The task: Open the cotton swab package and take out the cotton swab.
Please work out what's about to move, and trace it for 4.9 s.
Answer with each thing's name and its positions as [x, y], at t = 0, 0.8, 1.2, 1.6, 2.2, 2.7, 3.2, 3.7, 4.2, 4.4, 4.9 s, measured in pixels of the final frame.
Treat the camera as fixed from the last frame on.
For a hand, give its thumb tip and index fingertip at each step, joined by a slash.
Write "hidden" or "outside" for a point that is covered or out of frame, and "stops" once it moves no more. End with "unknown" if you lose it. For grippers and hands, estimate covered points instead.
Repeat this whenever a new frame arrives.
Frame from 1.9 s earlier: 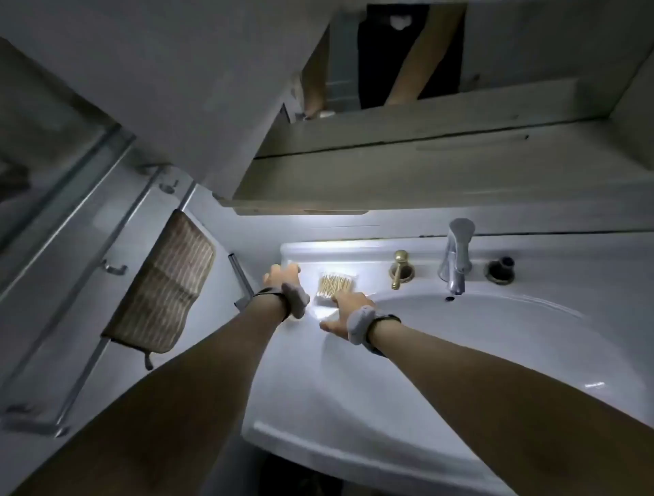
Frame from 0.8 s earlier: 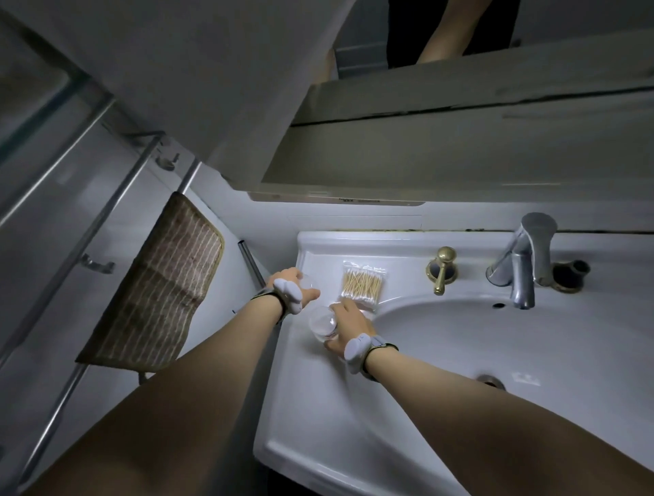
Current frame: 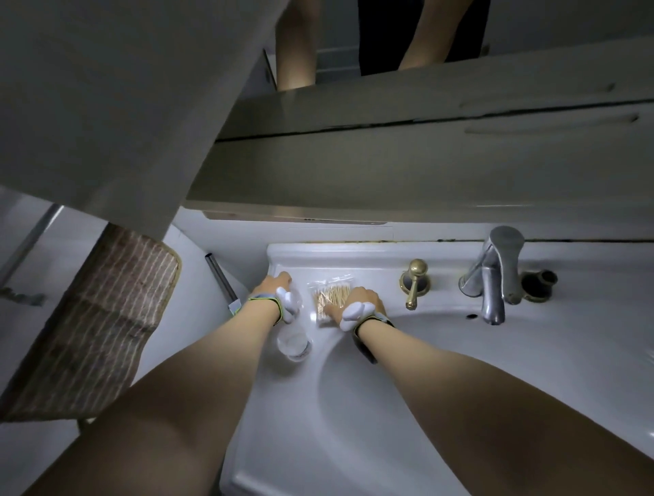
clear plastic cotton swab package: [331, 300] [345, 308] [345, 324] [342, 320] [331, 315] [343, 322] [341, 322] [336, 315] [336, 311] [335, 302] [342, 296]
left hand: [288, 313]/[287, 283] [319, 291]/[321, 298] [333, 303]/[324, 318] [340, 298]/[328, 307] [322, 299]/[316, 313] [326, 300]/[326, 311] [310, 313]/[311, 315] [323, 288]/[325, 294] [314, 297]/[326, 293] [309, 301]/[318, 293] [326, 298]/[323, 291]
right hand: [335, 309]/[353, 312] [350, 313]/[358, 303] [348, 288]/[362, 308] [344, 285]/[351, 301] [342, 292]/[339, 306] [342, 286]/[351, 300] [373, 294]/[367, 300] [349, 297]/[363, 304] [353, 278]/[368, 296] [356, 318]/[352, 301] [344, 301]/[361, 302]

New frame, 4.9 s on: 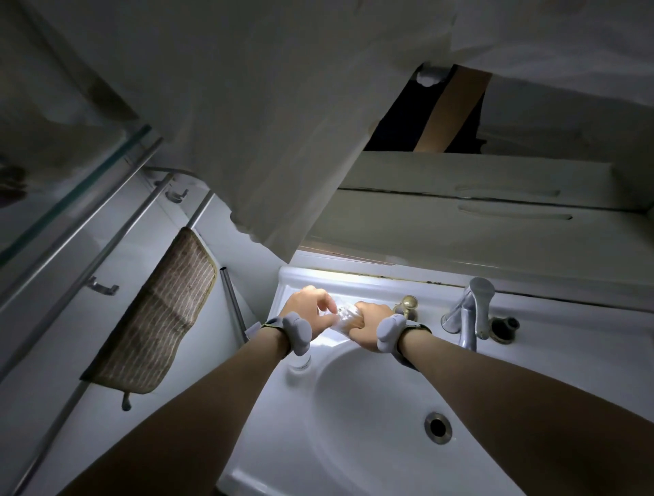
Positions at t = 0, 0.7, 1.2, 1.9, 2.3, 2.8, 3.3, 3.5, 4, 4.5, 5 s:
bunch of cotton swabs: hidden hidden hidden hidden hidden [329, 300] [328, 303] [326, 301] [314, 294] [318, 297] [321, 301]
left hand: [335, 318]/[333, 312] [342, 317]/[344, 311] [339, 309]/[342, 310] [326, 297]/[331, 302] [335, 304]/[336, 303] [332, 301]/[332, 302] [324, 300]/[326, 298] [321, 296]/[322, 295] [306, 292]/[310, 293] [313, 295]/[317, 296] [319, 293]/[324, 301]
right hand: [350, 322]/[363, 325] [339, 333]/[356, 330] [349, 331]/[354, 325] [342, 320]/[347, 312] [342, 321]/[347, 314] [345, 317]/[346, 304] [352, 316]/[351, 300] [353, 315]/[352, 304] [355, 312]/[354, 300] [326, 307]/[326, 287] [346, 321]/[341, 314]

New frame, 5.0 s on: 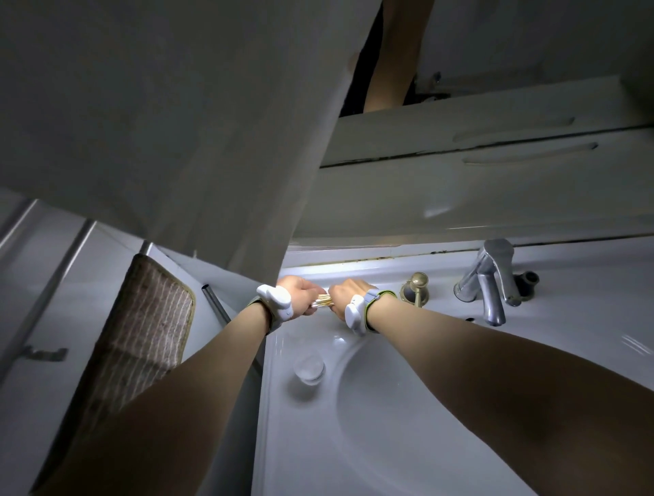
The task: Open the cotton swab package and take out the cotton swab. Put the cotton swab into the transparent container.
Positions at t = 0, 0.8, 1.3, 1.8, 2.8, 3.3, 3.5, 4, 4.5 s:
small round transparent container: [310, 369] [310, 369] [310, 369] [310, 369] [310, 362] [311, 359] [310, 357] [307, 352] [306, 352]
bunch of cotton swabs: [322, 301] [327, 300] [324, 307] [318, 306] [318, 345] [311, 348] [308, 349] stops
left hand: [318, 292]/[326, 299] [315, 279]/[326, 288] [311, 288]/[313, 311] [309, 304]/[316, 312] [318, 377]/[308, 342] [315, 371]/[316, 343] [317, 370]/[315, 343] [315, 366]/[308, 341] [316, 367]/[308, 342]
right hand: [354, 316]/[346, 310] [351, 317]/[343, 313] [339, 314]/[339, 310] [319, 294]/[322, 312] [321, 319]/[330, 334] [314, 351]/[318, 335] [317, 340]/[320, 335] [311, 335]/[316, 332] [314, 330]/[313, 323]

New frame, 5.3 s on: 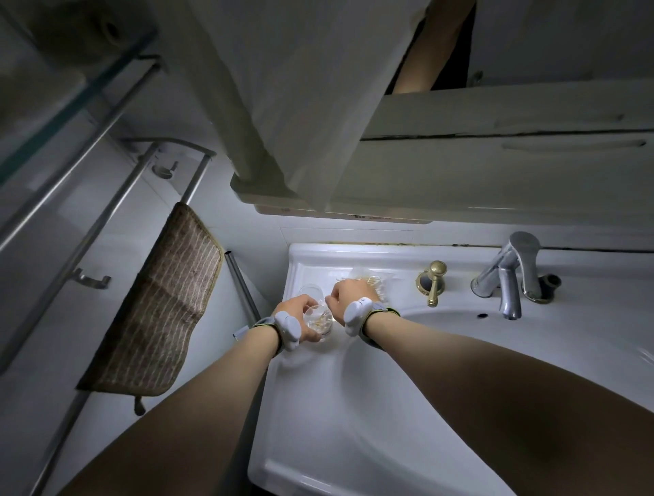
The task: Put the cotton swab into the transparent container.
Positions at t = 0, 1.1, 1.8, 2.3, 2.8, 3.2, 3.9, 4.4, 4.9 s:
clear plastic cotton swab package: [369, 284] [363, 286] [351, 288] [352, 284] [356, 282] [355, 283] [353, 284] [355, 284] [360, 281]
left hand: [321, 336]/[317, 305] [336, 279]/[351, 272] [333, 288]/[333, 286] [342, 283]/[342, 277] [342, 278]/[344, 277] [341, 282]/[340, 283] [337, 285]/[338, 287] [337, 287]/[339, 283] [334, 281]/[341, 278]
right hand: [337, 305]/[343, 312] [378, 300]/[376, 285] [369, 302]/[364, 291] [374, 301]/[369, 287] [379, 303]/[370, 282] [378, 304]/[369, 281] [371, 295]/[368, 284] [370, 295]/[367, 283] [382, 296]/[376, 286]

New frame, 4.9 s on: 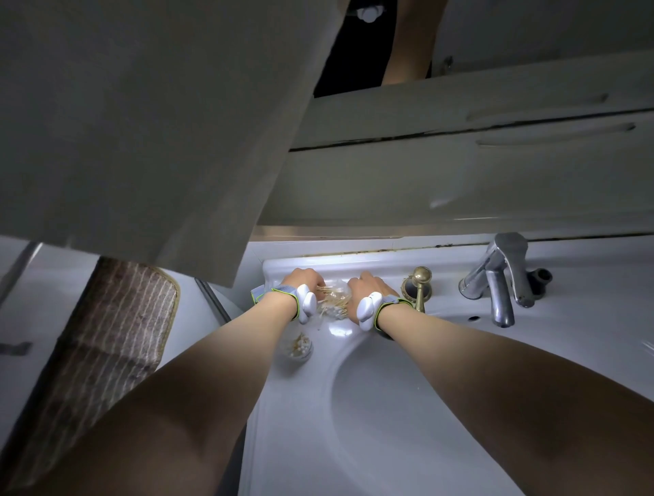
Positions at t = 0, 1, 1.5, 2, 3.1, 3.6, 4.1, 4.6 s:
clear plastic cotton swab package: [337, 303] [331, 312] [330, 327] stops
bunch of cotton swabs: [323, 292] [304, 280] [307, 279] [304, 280] [311, 278] stops
left hand: [313, 298]/[321, 293] [286, 292]/[293, 294] [298, 290]/[302, 290] [298, 289]/[301, 294] [308, 287]/[309, 286] [301, 285]/[305, 286] [311, 289]/[310, 284] [311, 282]/[314, 282]
right hand: [366, 309]/[359, 299] [347, 298]/[343, 287] [327, 308]/[331, 315] [351, 309]/[348, 315] [326, 302]/[339, 298] [339, 302]/[337, 308] [330, 300]/[337, 303] [329, 278]/[337, 290]

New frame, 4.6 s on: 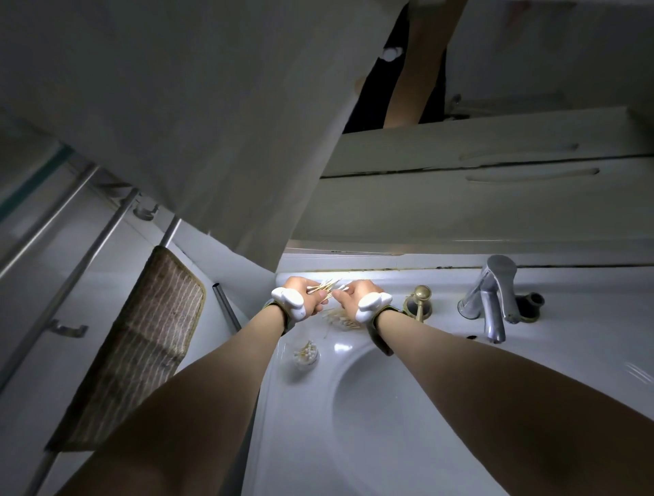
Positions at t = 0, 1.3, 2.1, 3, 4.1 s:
bunch of cotton swabs: [324, 287] [337, 294] [338, 302] [333, 297] [328, 290]
left hand: [320, 294]/[323, 294] [338, 284]/[345, 294] [341, 293]/[339, 300] [334, 288]/[334, 292] [326, 277]/[333, 276]
right hand: [337, 291]/[344, 303] [350, 267]/[350, 286] [345, 269]/[345, 286] [342, 270]/[339, 292] [339, 268]/[336, 284]

